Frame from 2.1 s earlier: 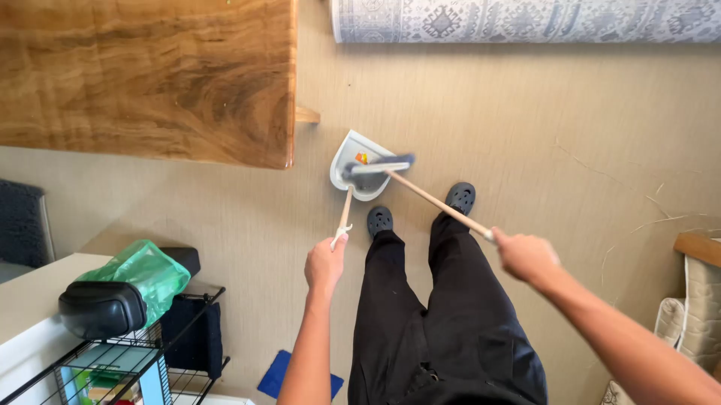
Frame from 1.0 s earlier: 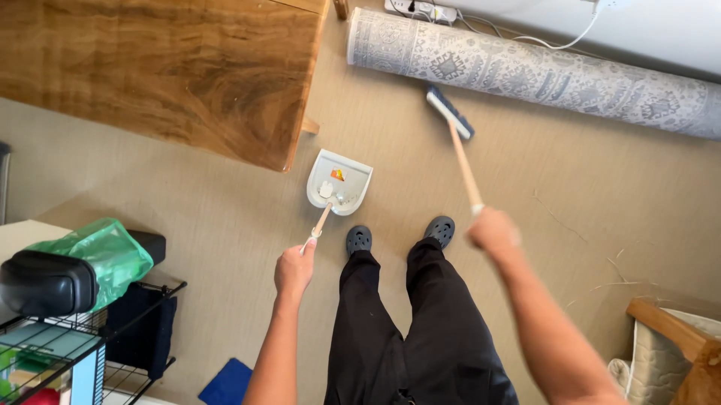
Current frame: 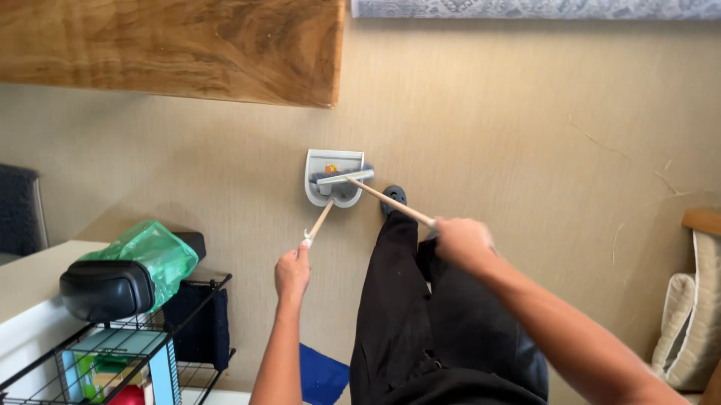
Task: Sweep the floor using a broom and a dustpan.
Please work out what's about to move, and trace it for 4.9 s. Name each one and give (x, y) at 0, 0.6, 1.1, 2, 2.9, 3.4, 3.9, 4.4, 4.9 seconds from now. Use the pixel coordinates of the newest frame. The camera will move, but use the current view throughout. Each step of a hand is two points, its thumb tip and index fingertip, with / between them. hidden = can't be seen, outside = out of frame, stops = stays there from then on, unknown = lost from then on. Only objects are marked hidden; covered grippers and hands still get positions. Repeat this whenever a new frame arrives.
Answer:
broom with wooden handle and grey bristles: (358, 183) (437, 212) (471, 190) (294, 154) (475, 380) (357, 321) (377, 369) (289, 250) outside
white long-handled dustpan: (333, 182) (352, 219) (328, 227) (235, 246) (324, 278) (342, 292) (294, 250) (308, 246) (340, 318)
left hand: (303, 242)/(305, 260) (318, 255)/(309, 267) (261, 281)/(256, 289) (188, 313)/(188, 320) (264, 301)/(251, 298) (306, 300)/(293, 292) (225, 250)/(214, 242) (245, 234)/(230, 226) (305, 292)/(287, 276)
right hand: (444, 238)/(442, 231) (459, 294)/(461, 285) (532, 285)/(538, 274) (338, 239)/(342, 231) outside outside (325, 384)/(323, 388) (277, 370)/(279, 368) outside

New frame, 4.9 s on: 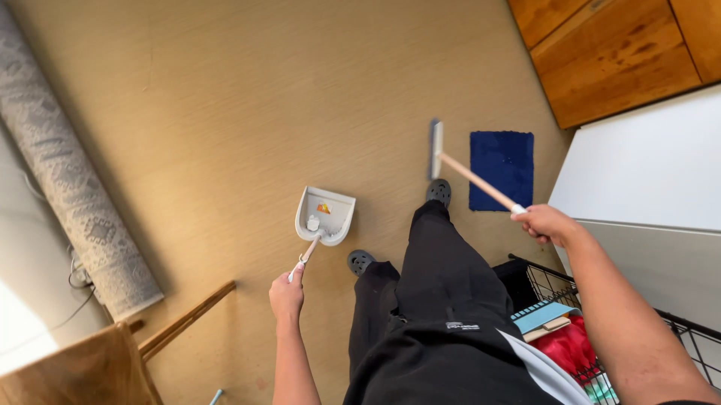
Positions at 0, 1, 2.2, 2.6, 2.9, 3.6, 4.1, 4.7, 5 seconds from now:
broom with wooden handle and grey bristles: (448, 160) (554, 72) (526, 16) outside outside outside (488, 45) outside outside
white long-handled dustpan: (323, 218) (497, 63) outside outside outside (504, 6) (461, 43) outside outside
left hand: (301, 264)/(300, 282) (472, 89)/(456, 105) (487, 16)/(471, 34) (499, 27)/(483, 43) (503, 27)/(486, 45) (494, 47)/(479, 67) (460, 82)/(448, 100) (464, 15)/(463, 36) outside
right hand: (513, 218)/(516, 222) (573, 125)/(573, 124) (649, 48)/(640, 51) (593, 46)/(589, 49) outside/(675, 7) outside (560, 66)/(554, 70) outside outside

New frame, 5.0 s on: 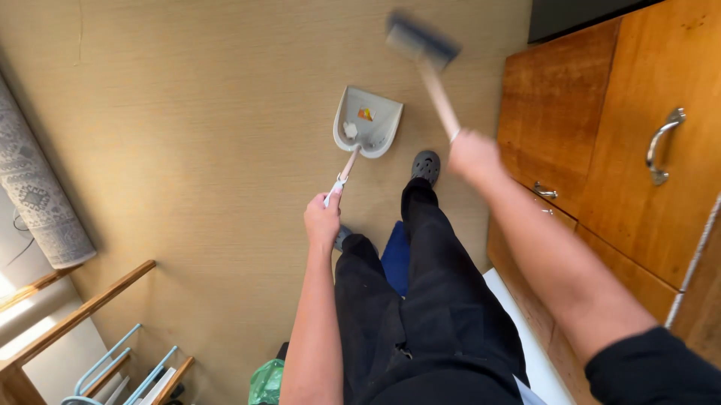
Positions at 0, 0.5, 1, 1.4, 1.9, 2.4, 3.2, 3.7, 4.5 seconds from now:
broom with wooden handle and grey bristles: (425, 62) (480, 61) outside outside outside outside (391, 39) outside (272, 108)
white long-handled dustpan: (365, 124) (415, 90) outside outside outside outside (350, 94) (338, 145) (311, 241)
left hand: (336, 188)/(338, 201) (355, 128)/(348, 152) (391, 49)/(386, 60) (407, 17)/(402, 33) outside/(467, 5) (449, 46)/(440, 62) (385, 158)/(386, 166) (352, 230)/(357, 236) (341, 314)/(350, 314)
right hand: (459, 151)/(465, 143) (605, 169)/(602, 158) (557, 5)/(566, 2) outside outside outside (503, 75)/(499, 65) outside (370, 74)/(373, 57)

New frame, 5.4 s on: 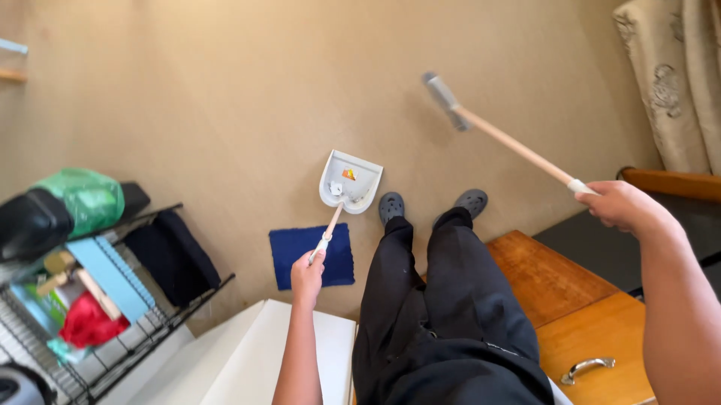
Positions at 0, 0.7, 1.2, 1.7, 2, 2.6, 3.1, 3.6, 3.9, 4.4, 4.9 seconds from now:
broom with wooden handle and grey bristles: (462, 113) (509, 155) (691, 55) outside outside outside outside outside outside outside outside
white long-handled dustpan: (348, 183) (471, 130) (581, 31) outside outside outside outside outside outside outside outside
left hand: (322, 250)/(324, 253) (433, 157)/(422, 168) (520, 75)/(505, 94) outside outside outside outside outside outside outside outside
right hand: (573, 200)/(572, 202) (643, 251)/(633, 247) outside outside outside outside outside outside outside outside outside

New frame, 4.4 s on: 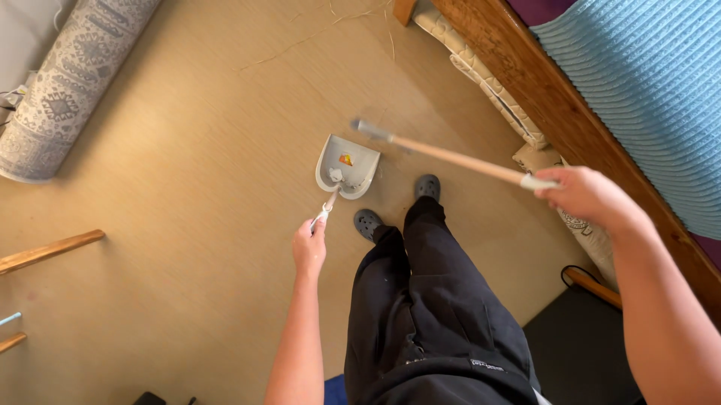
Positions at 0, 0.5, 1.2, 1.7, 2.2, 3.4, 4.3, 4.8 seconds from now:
broom with wooden handle and grey bristles: (400, 142) (413, 107) (394, 58) (378, 52) (356, 67) (380, 186) (364, 269) (429, 274)
white long-handled dustpan: (346, 169) (356, 141) (346, 142) (327, 159) (326, 147) (321, 196) (321, 281) (329, 302)
left hand: (322, 218)/(320, 228) (339, 193)/(334, 201) (338, 209)/(335, 219) (325, 222)/(323, 230) (326, 220)/(324, 227) (296, 250)/(294, 257) (290, 336)/(284, 333) (305, 351)/(300, 353)
right hand: (536, 197)/(535, 180) (483, 141)/(480, 139) (437, 115)/(441, 111) (490, 47)/(490, 51) (425, 96)/(426, 91) (537, 230)/(533, 225) (487, 335)/(487, 331) (456, 332)/(461, 326)

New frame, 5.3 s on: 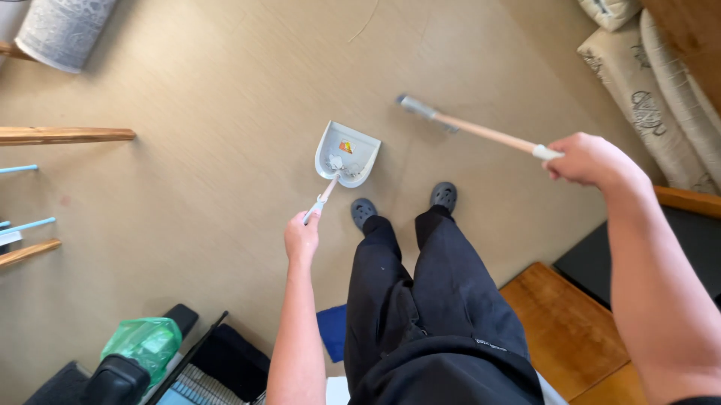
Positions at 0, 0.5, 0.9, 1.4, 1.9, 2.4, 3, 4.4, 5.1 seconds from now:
broom with wooden handle and grey bristles: (442, 118) (353, 171) (421, 100) outside outside outside outside outside (338, 57)
white long-handled dustpan: (346, 156) (318, 173) (327, 147) outside outside outside outside outside outside
left hand: (317, 210)/(313, 218) (298, 217)/(296, 222) (284, 180)/(288, 191) outside/(261, 18) outside outside outside outside outside
right hand: (547, 167)/(548, 169) (439, 217)/(442, 214) (512, 192)/(512, 183) outside outside outside outside outside (255, 150)/(264, 155)

